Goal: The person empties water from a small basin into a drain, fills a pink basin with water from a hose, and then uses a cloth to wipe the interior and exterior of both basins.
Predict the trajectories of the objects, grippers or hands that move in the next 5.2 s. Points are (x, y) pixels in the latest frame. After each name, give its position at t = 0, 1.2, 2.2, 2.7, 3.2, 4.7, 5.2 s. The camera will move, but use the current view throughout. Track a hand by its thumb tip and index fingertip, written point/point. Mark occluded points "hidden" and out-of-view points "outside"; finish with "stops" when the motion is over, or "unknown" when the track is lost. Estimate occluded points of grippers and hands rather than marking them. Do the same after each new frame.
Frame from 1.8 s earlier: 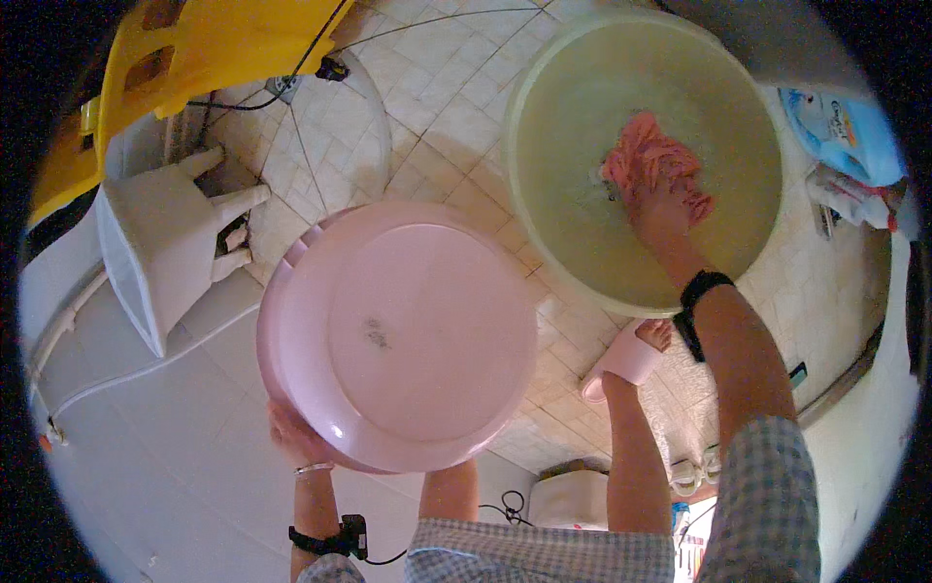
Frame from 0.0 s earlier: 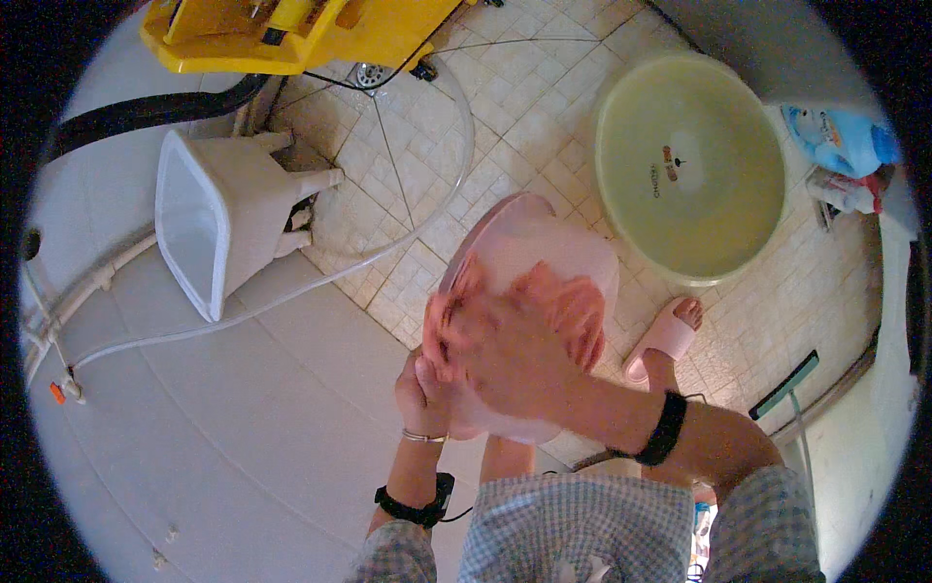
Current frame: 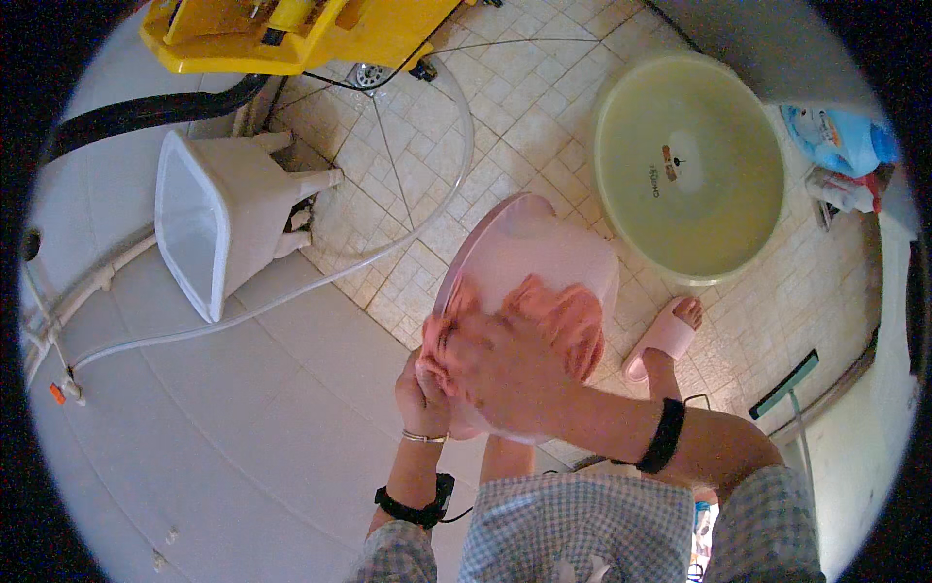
pink plastic basin: (527, 299) (441, 343) (421, 270) (429, 295) (436, 325) (422, 312) (442, 247)
salmon pink cloth: (532, 321) (568, 200) (389, 323) (577, 226) (485, 138) (696, 230) (695, 232)
left hand: (422, 358)/(439, 348) (289, 415)/(309, 383) (333, 362)/(352, 343) (327, 379)/(343, 359) (316, 415)/(322, 387) (412, 393)/(396, 373) (483, 373)/(483, 355)
right hand: (473, 372)/(460, 352) (559, 226)/(541, 217) (403, 389)/(397, 363) (576, 263)/(580, 233) (512, 193)/(507, 146) (706, 227)/(718, 204) (697, 230)/(690, 211)

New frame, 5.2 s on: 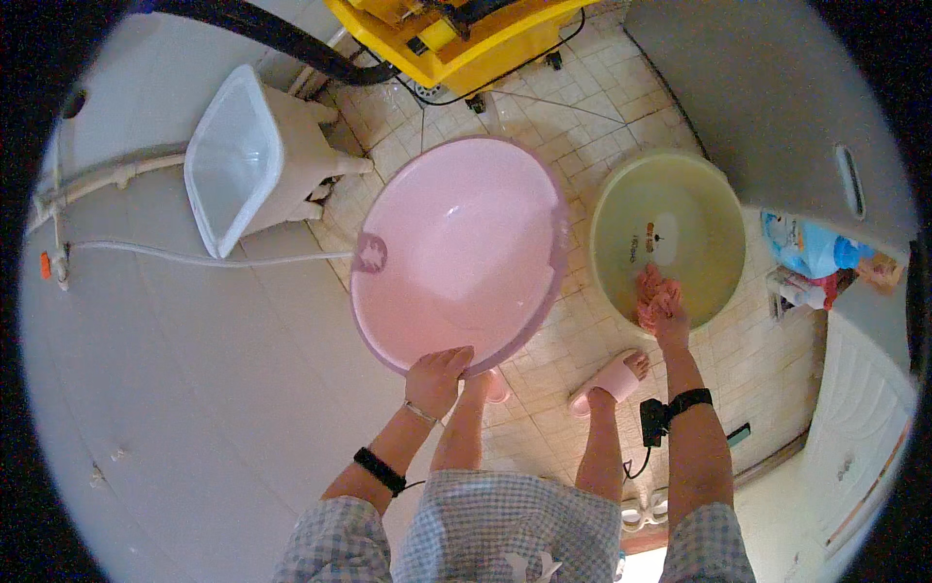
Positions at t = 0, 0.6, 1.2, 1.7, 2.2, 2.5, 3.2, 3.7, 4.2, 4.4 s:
pink plastic basin: (459, 257) (466, 254) (473, 263) (486, 258) (487, 258) (489, 273) (489, 279) (510, 284) stops
salmon pink cloth: (657, 297) (656, 302) (598, 327) (513, 272) (433, 271) (518, 312) (495, 332) (488, 333) (549, 261) (516, 229)
left hand: (464, 367)/(468, 351) (471, 352)/(474, 339) (463, 331)/(453, 312) (405, 292)/(405, 294) (411, 290)/(409, 294) (412, 292)/(409, 298) (414, 268)/(406, 271) (456, 352)/(448, 350) (427, 298)/(413, 292) (430, 294)/(416, 287)
right hand: (659, 296)/(657, 281) (673, 294)/(677, 285) (638, 309)/(618, 296) (526, 288)/(522, 265) (431, 292)/(438, 270) (521, 323)/(523, 310) (493, 337)/(496, 331) (481, 337)/(487, 328) (540, 265)/(547, 261) (517, 246)/(504, 229)

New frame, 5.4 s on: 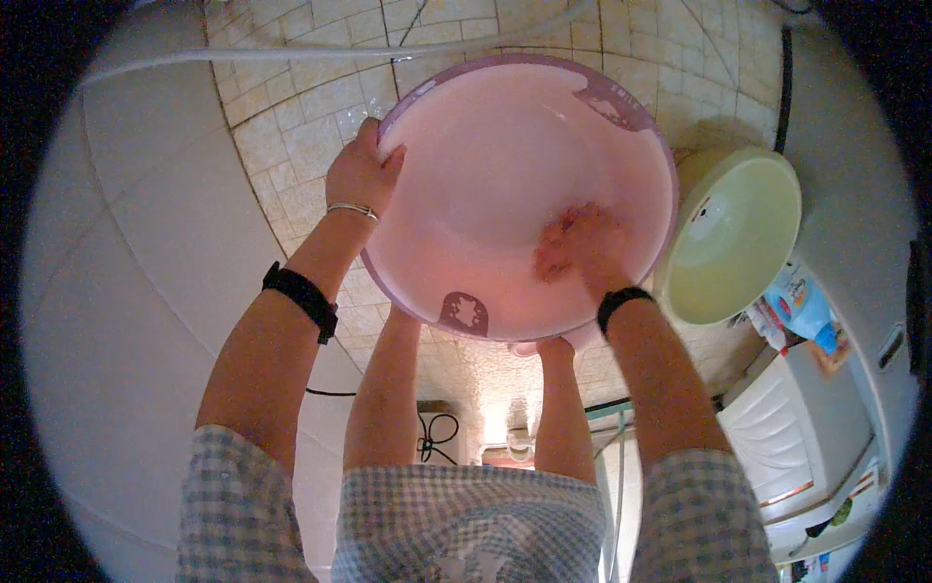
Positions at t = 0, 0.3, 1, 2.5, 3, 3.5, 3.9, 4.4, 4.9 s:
pink plastic basin: (520, 197) (521, 190) (529, 187) (499, 173) (517, 175) stops
green plastic basin: (731, 236) (731, 236) (731, 236) (731, 236) (731, 236) (738, 252) (767, 353) (684, 414) (627, 425)
salmon pink cloth: (572, 240) (567, 119) (529, 107) (703, 322) (705, 304) (721, 295) (752, 387) (795, 428) (862, 222)
left hand: (399, 147)/(375, 130) (402, 146)/(374, 132) (403, 143)/(373, 126) (363, 156)/(332, 125) (664, 233)/(677, 207) (673, 192)/(667, 163) (661, 306)/(657, 268) (458, 345)/(457, 326) (405, 381)/(410, 373)
right hand: (552, 245)/(560, 223) (557, 131)/(564, 108) (533, 91)/(528, 94) (706, 351)/(700, 345) (722, 315)/(715, 316) (744, 302)/(734, 295) (771, 404)/(766, 387) (806, 450)/(801, 433) (883, 257)/(864, 223)

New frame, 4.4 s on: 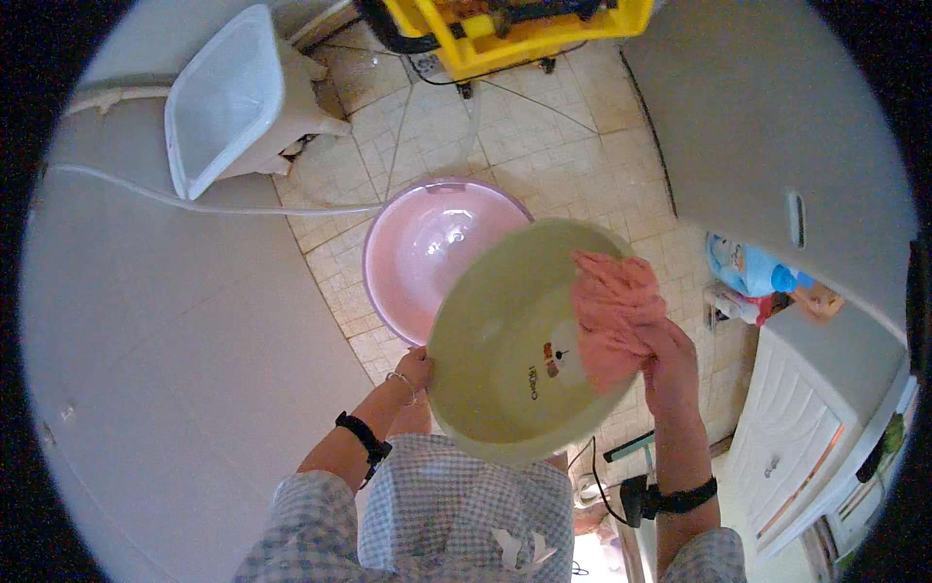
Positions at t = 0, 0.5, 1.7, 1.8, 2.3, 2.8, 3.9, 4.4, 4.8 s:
green plastic basin: (533, 341) (449, 322) (453, 263) (456, 263) (437, 269) (427, 310) (386, 322) (383, 301) (391, 295)
salmon pink cloth: (616, 313) (460, 188) (392, 316) (382, 356) (429, 291) (470, 207) (522, 256) (518, 301) (484, 338)
left hand: (436, 361)/(439, 355) (398, 373)/(405, 376) (415, 345)/(406, 301) (409, 338)/(401, 299) (379, 322)/(383, 305) (367, 369)/(366, 353) (268, 377)/(275, 342) (267, 323)/(283, 304) (320, 336)/(330, 327)
right hand: (651, 328)/(641, 320) (489, 183)/(477, 183) (398, 391)/(412, 338) (398, 459)/(399, 393) (391, 390)/(390, 355) (469, 227)/(466, 216) (513, 234)/(490, 235) (515, 308)/(489, 300) (448, 353)/(468, 331)

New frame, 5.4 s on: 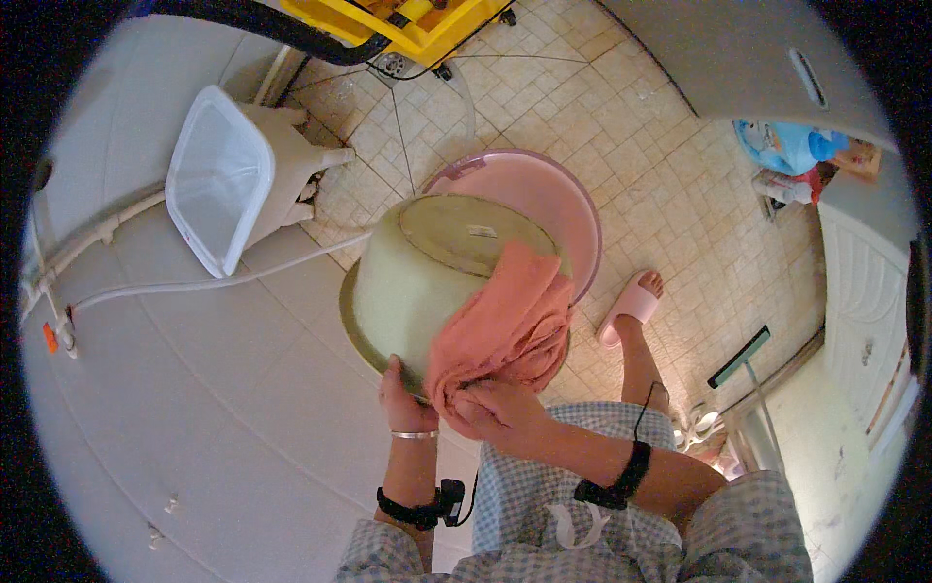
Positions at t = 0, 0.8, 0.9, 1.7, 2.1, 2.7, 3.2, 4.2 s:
green plastic basin: (444, 291) (427, 301) (436, 302) (494, 272) (503, 282) stops
salmon pink cloth: (502, 335) (600, 316) (603, 312) (636, 292) (630, 287) (674, 308) (660, 285) (607, 279)
left hand: (391, 357)/(405, 344) (356, 374)/(371, 356) (363, 372)/(379, 353) (430, 322)/(448, 312) (442, 331)/(456, 332) (444, 334)/(446, 332) (440, 334)/(433, 332) (404, 278)/(403, 276)
right hand: (467, 412)/(470, 410) (619, 317)/(614, 321) (624, 319)/(619, 322) (670, 300)/(660, 300) (676, 291)/(658, 297) (730, 313)/(696, 301) (716, 317)/(705, 310) (646, 294)/(655, 272)

